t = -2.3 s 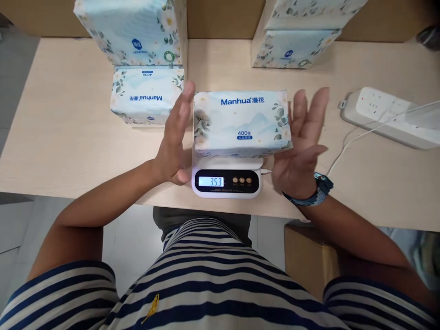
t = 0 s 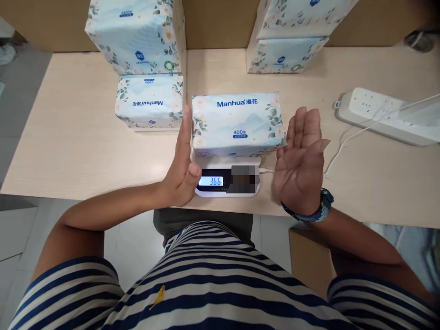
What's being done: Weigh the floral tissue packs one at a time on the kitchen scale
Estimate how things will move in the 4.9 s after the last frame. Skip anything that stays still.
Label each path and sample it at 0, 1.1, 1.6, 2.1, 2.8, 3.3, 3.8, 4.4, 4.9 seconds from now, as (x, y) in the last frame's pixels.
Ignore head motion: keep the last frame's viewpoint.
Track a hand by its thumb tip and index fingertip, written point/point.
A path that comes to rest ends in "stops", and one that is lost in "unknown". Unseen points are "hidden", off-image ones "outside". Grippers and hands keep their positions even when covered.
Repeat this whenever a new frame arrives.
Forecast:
floral tissue pack: (237, 124) (251, 103) (279, 69) (278, 61) (295, 67) stops
floral tissue pack: (150, 101) (150, 101) (150, 101) (150, 101) (150, 101) (135, 85) (232, 122) (239, 122) (239, 122)
left hand: (194, 172)/(192, 108) (226, 195)/(203, 109) unknown
right hand: (323, 145)/(312, 106) (348, 150)/(321, 81) (313, 43)/(299, 42) (302, 51)/(329, 36) (148, 85)/(182, 70) unknown

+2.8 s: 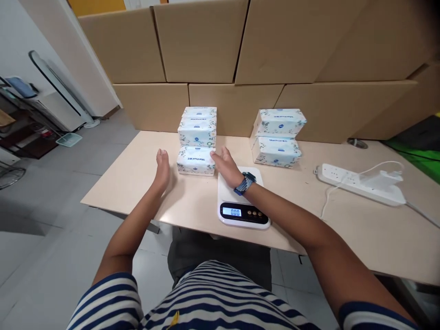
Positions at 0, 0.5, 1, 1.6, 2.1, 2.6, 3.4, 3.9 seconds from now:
floral tissue pack: (196, 160) (221, 150) (251, 171) (256, 170) stops
left hand: (162, 148)/(161, 146) (174, 167)/(194, 136) unknown
right hand: (208, 149)/(220, 143) (268, 154)/(262, 127) (299, 169)/(278, 158) (304, 183)/(293, 159) (311, 180)/(290, 161) (311, 181)/(290, 163) (302, 182)/(293, 162) (306, 184)/(299, 164)

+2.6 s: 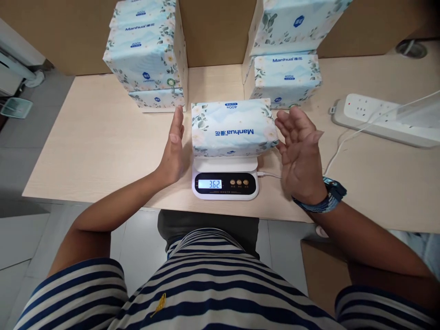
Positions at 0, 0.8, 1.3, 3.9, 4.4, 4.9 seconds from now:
floral tissue pack: (233, 128) (233, 128) (233, 128) (320, 17) (304, 40) (304, 40)
left hand: (171, 136)/(187, 104) (165, 136)/(175, 105) (169, 145)/(179, 108) outside (56, 24)/(43, 1) unknown
right hand: (319, 136)/(288, 108) (303, 139)/(293, 105) (309, 142)/(304, 108) outside/(325, 4) (322, 19)/outside (212, 15)/(244, 4)

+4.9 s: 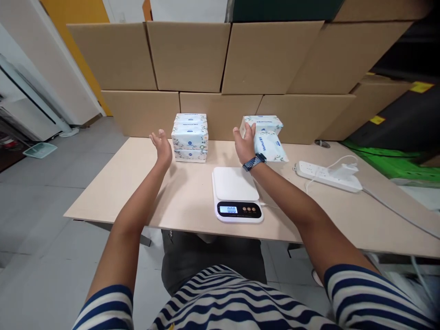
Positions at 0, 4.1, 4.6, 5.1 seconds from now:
floral tissue pack: (189, 137) (189, 137) (189, 137) (219, 133)
right hand: (233, 125)/(244, 121) (334, 125)/(302, 116) (250, 121)/(239, 120) (257, 126)/(230, 124)

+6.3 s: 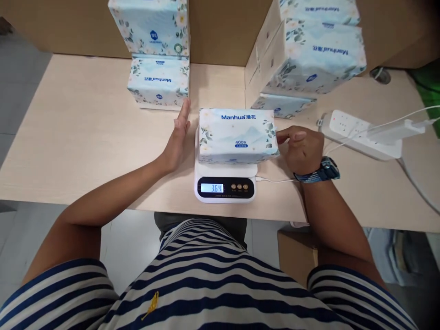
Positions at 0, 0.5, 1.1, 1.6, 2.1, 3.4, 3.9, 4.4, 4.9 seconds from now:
floral tissue pack: (237, 135) (237, 135) (237, 135) (237, 135) outside (287, 122) (320, 119) stops
floral tissue pack: (159, 82) (159, 82) (159, 82) (159, 82) (159, 82) (159, 82) (159, 82) (233, 109) (227, 128)
left hand: (171, 111)/(191, 98) (172, 116)/(197, 98) (174, 114)/(189, 90) (146, 129)/(160, 86) unknown
right hand: (297, 133)/(266, 141) (301, 141)/(267, 143) (337, 133)/(312, 100) unknown

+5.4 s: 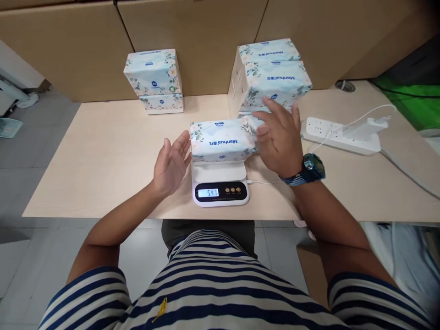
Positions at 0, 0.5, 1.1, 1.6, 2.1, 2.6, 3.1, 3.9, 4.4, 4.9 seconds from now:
left hand: (163, 132)/(195, 130) (157, 124)/(181, 131) (162, 129)/(178, 130) (159, 132)/(170, 124) (193, 146)/(185, 119) (198, 145)/(183, 119) (193, 139)/(183, 121) (174, 136)/(200, 130) (172, 133)/(202, 131) (185, 142)/(195, 135)
right hand: (261, 129)/(247, 117) (290, 136)/(312, 86) (286, 141)/(291, 102) (254, 146)/(249, 118) (237, 163)/(243, 116) (237, 168)/(241, 120) (234, 169)/(241, 121) (248, 177)/(247, 171) (242, 185)/(241, 179) (242, 186)/(241, 178)

